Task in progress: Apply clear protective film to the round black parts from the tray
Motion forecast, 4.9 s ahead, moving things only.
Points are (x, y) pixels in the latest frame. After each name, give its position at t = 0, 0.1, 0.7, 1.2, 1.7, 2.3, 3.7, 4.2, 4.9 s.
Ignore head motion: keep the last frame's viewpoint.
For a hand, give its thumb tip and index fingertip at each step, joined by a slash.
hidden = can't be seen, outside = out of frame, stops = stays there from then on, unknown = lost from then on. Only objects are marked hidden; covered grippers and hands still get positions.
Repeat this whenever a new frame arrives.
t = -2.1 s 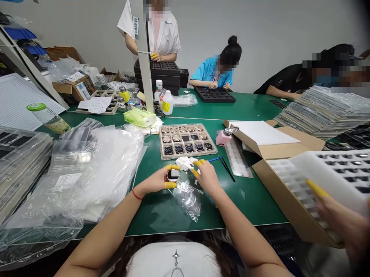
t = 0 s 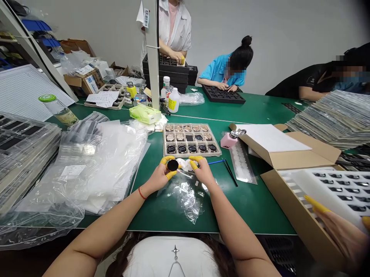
round black watch part: (172, 165) (172, 164) (174, 167) (178, 171) (180, 174) (180, 175) (180, 175) (180, 174) (183, 176)
left hand: (178, 171)/(175, 160) (177, 170)/(174, 159) (180, 173)/(177, 161) (184, 179)/(181, 166) (184, 184)/(184, 169) (184, 184)/(184, 170) (184, 183)/(184, 169) (184, 183)/(183, 169) (189, 187)/(184, 170)
right hand: (191, 162)/(188, 158) (191, 163)/(188, 161) (182, 171)/(181, 172) (193, 163)/(194, 166) (184, 172)/(184, 172) (185, 173)/(183, 173) (187, 173)/(184, 173) (193, 168)/(192, 166) (211, 179)/(212, 179)

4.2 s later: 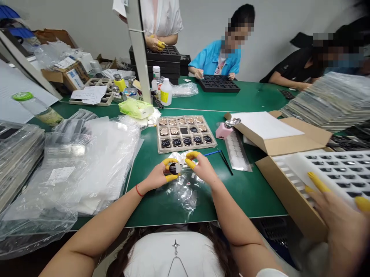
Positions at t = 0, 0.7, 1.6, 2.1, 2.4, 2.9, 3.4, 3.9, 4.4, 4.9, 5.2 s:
round black watch part: (174, 168) (176, 170) (172, 171) (175, 171) (175, 171) (175, 171) (174, 173) (172, 168) (173, 170) (173, 157) (182, 128)
small clear protective film: (175, 168) (177, 171) (172, 172) (175, 171) (175, 171) (175, 171) (174, 173) (171, 168) (173, 170) (173, 157) hidden
left hand: (178, 177)/(177, 163) (183, 181)/(178, 164) (178, 179)/(179, 166) (181, 179)/(180, 165) (181, 180)/(181, 167) (180, 181)/(181, 168) (179, 180)/(180, 168) (178, 179)/(177, 163) (178, 178)/(177, 165) (176, 171)/(174, 159) (176, 169)/(176, 165)
right hand: (187, 162)/(186, 159) (206, 170)/(207, 171) (183, 172)/(177, 172) (184, 163)/(181, 164) (182, 175)/(177, 172) (184, 179)/(177, 176) (184, 170)/(179, 169) (181, 175)/(171, 175) (198, 168)/(196, 160) (175, 153)/(173, 146) (185, 124)/(183, 123)

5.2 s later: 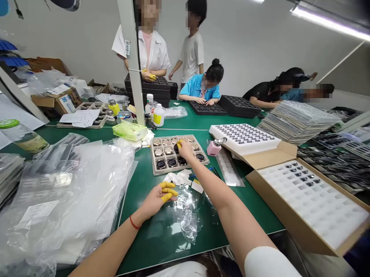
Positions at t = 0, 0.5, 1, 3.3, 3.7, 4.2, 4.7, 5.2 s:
round black watch part: (168, 151) (168, 166) (167, 187) (168, 198) (170, 200) (170, 203) (174, 203) (168, 194)
small white wiping cloth: (183, 177) (183, 177) (183, 177) (183, 177) (183, 177) (183, 177) (170, 179) (163, 197)
left hand: (175, 192)/(175, 187) (174, 191)/(172, 187) (176, 191)/(174, 179) (178, 214)/(174, 193) (179, 215)/(175, 193) (179, 216)/(179, 198) (180, 212)/(181, 197) (177, 201)/(170, 183)
right hand: (180, 144)/(178, 143) (168, 151)/(169, 147) (173, 188)/(166, 187) unknown

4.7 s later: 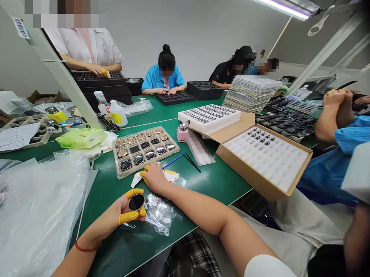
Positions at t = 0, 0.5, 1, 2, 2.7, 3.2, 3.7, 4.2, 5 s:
round black watch part: (136, 202) (130, 196) (124, 190) (123, 200) hidden hidden hidden (123, 192) (110, 185)
small white wiping cloth: (138, 178) (123, 200) (122, 207) (125, 198) (125, 202) (125, 209) (127, 206) (136, 186) (149, 175)
left hand: (141, 211)/(145, 194) (137, 200)/(132, 183) (136, 201)/(131, 181) (137, 200)/(136, 185) (139, 202)/(137, 186) (139, 202)/(137, 188) (141, 203)/(140, 189) (131, 198)/(128, 182) (120, 187)/(115, 176)
right hand: (145, 178)/(144, 177) (130, 201)/(125, 192) (130, 200)/(125, 196) (131, 197)/(128, 194) (132, 197)/(127, 193) (130, 203)/(125, 200) (132, 201)/(127, 198) (139, 181)/(129, 184) (144, 176)/(141, 166)

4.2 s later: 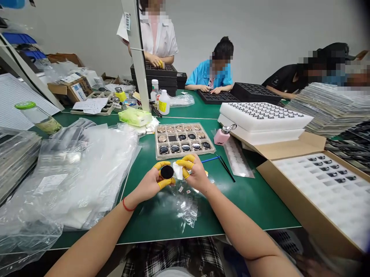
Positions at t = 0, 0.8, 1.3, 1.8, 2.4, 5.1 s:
round black watch part: (166, 172) (158, 162) (130, 162) outside outside outside
small white wiping cloth: (178, 171) (186, 165) (180, 169) stops
left hand: (174, 179)/(171, 165) (166, 166)/(161, 156) (138, 167)/(136, 155) outside outside outside
right hand: (182, 167)/(174, 166) (183, 164)/(182, 154) (166, 217)/(148, 219) (108, 168)/(103, 169) (50, 196)/(48, 185) (40, 217)/(44, 215)

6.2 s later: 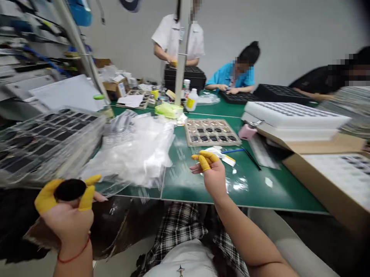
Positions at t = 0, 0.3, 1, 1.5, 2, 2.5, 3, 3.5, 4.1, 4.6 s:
round black watch part: (71, 190) (186, 182) (202, 159) (194, 148) (193, 145) (198, 155) (198, 155) (201, 156) stops
clear film sheet with printed labels: (184, 163) (202, 162) (216, 175) (211, 183) stops
small clear protective film: hidden hidden hidden hidden hidden (209, 147) (207, 151) (210, 149) (203, 157) (202, 157)
left hand: (100, 187)/(75, 180) (194, 186)/(185, 176) (208, 166)/(202, 152) (202, 152)/(197, 146) (202, 149)/(193, 142) (205, 160)/(199, 150) (204, 160)/(197, 150) (207, 161)/(202, 152) stops
right hand: (199, 159)/(198, 156) (249, 182)/(248, 181) (230, 158)/(226, 149) (214, 152)/(213, 151) (217, 147)/(217, 148) (213, 142)/(211, 144) (210, 149)/(211, 150) (212, 146)/(211, 149) (205, 153)/(205, 156) (205, 154)/(205, 156)

